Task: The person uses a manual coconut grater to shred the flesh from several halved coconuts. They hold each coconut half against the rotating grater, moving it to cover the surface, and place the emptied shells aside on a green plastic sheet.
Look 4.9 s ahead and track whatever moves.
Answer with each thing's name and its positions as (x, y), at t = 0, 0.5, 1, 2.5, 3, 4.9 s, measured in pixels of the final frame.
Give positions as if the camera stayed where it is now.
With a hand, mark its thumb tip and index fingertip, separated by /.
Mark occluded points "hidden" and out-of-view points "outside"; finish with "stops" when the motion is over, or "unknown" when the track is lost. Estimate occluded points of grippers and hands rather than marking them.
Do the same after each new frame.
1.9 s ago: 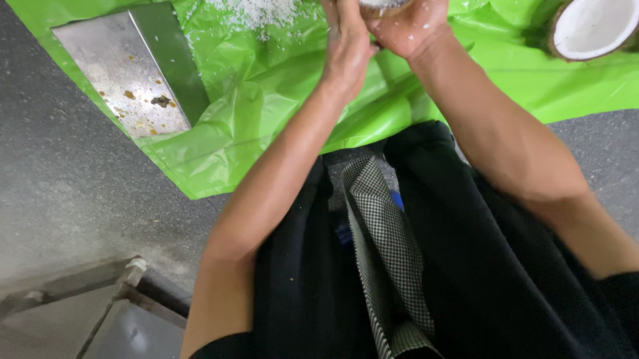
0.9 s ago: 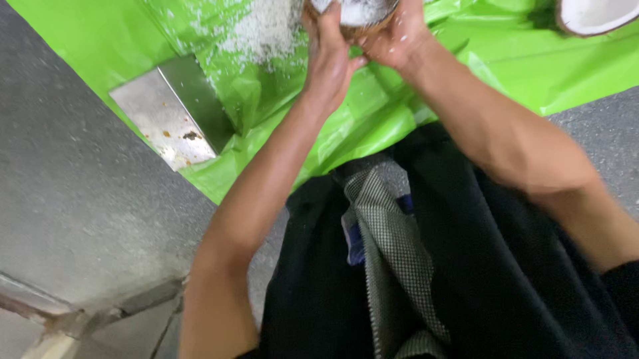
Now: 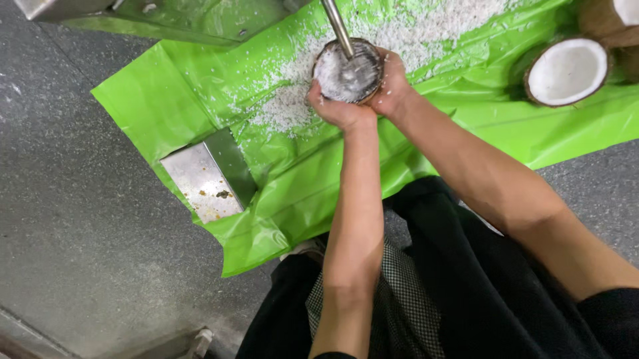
brown coconut half, scraped inside: (348, 71) (350, 72) (352, 68) (351, 62) (354, 63) (357, 57)
left hand: (315, 80)/(325, 52) (311, 85)/(325, 56) (312, 83)/(325, 58) (319, 70)/(316, 61) (317, 75)/(321, 60) (318, 57)/(332, 38)

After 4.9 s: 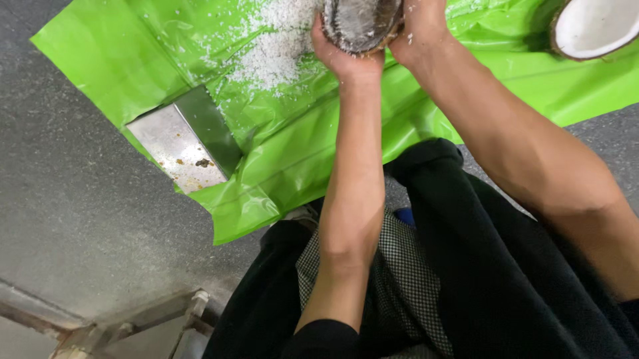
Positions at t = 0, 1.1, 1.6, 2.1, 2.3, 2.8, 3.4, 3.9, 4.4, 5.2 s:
brown coconut half, scraped inside: (361, 19) (374, 31) (376, 20) (374, 38) (378, 49) (530, 56) outside hidden hidden hidden
coconut half with white flesh: (597, 23) (597, 23) (597, 23) (597, 23) (597, 23) (597, 23) (597, 23) (609, 39) (460, 96) (404, 65)
left hand: (313, 19)/outside (333, 29)/(350, 7) (336, 11)/outside (325, 40)/(342, 16) (338, 66)/(353, 42) (350, 127)/(344, 107) (386, 125)/(376, 109) (400, 120)/(394, 107) (488, 124)/(439, 86) (414, 80)/(370, 59)

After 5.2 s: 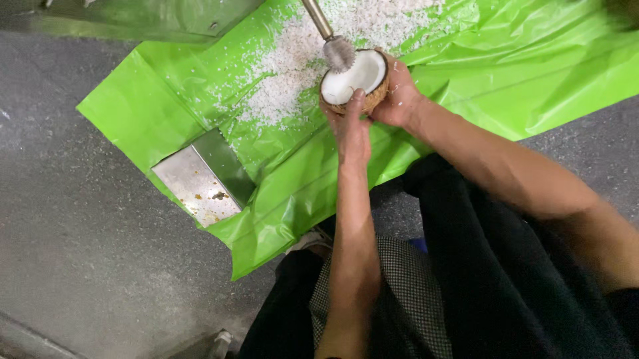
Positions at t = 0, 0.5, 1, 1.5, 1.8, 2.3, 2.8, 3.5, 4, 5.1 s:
coconut half with white flesh: (354, 81) (347, 65) (341, 45) (338, 49) (336, 48) (342, 53) (326, 47) (326, 45) (358, 69) (349, 50)
left hand: (357, 92)/(324, 80) (357, 79)/(319, 66) (348, 54)/(310, 46) (346, 62)/(308, 52) (347, 61)/(310, 54) (352, 61)/(311, 50) (340, 63)/(308, 45) (336, 60)/(305, 43) (346, 83)/(327, 77) (350, 65)/(330, 48)
right hand: (373, 46)/(340, 53) (362, 38)/(332, 43) (359, 13)/(327, 21) (354, 13)/(324, 25) (352, 16)/(322, 26) (356, 17)/(325, 25) (350, 6)/(318, 20) (347, 9)/(320, 26) (381, 40)/(347, 37) (372, 16)/(332, 30)

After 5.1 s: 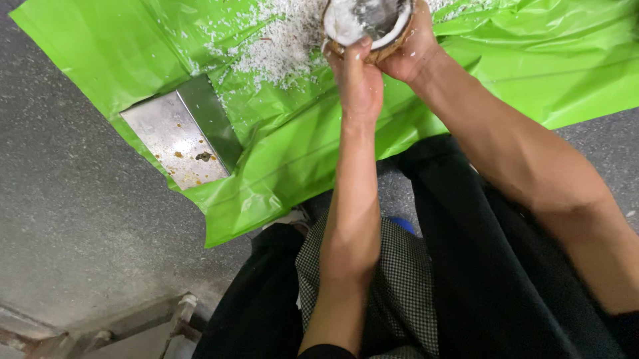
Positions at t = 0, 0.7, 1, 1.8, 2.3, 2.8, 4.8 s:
coconut half with white flesh: (367, 22) (360, 33) (380, 50) (368, 34) (366, 25) (367, 25) (364, 33)
left hand: (369, 40)/(346, 16) (366, 54)/(327, 34) (360, 69)/(346, 52) (362, 50)/(329, 28) (363, 42)/(326, 18) (362, 39)/(329, 14) (339, 41)/(330, 25)
right hand: outside outside/(352, 7) (413, 32)/(371, 25) (391, 2)/(354, 4) outside outside/(354, 2) unknown

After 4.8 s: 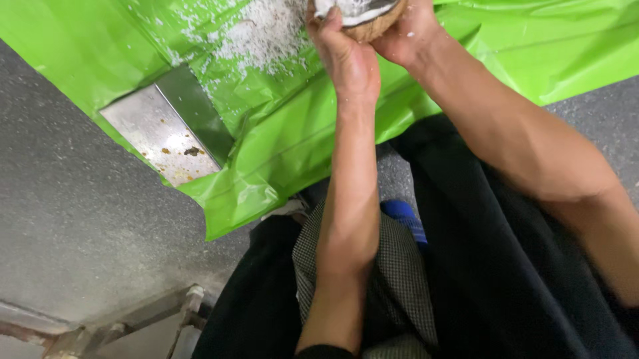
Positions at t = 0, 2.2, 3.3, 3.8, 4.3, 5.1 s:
coconut half with white flesh: (357, 8) (361, 11) (366, 17) (390, 5) (377, 15) (371, 16)
left hand: (330, 18)/(320, 0) (348, 17)/outside (339, 30)/(330, 4) (352, 2)/outside (352, 21)/(337, 10) (356, 35)/(331, 9)

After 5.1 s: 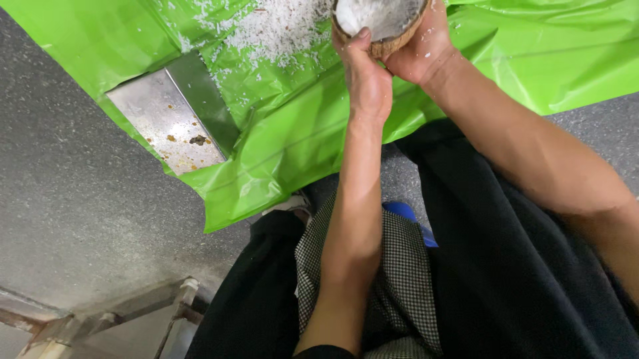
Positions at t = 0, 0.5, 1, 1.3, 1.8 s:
coconut half with white flesh: (379, 17) (375, 6) (375, 4) (387, 18) (376, 25)
left hand: (364, 35)/(339, 8) (366, 7)/outside (368, 20)/outside (351, 47)/(350, 35) (363, 41)/(338, 18)

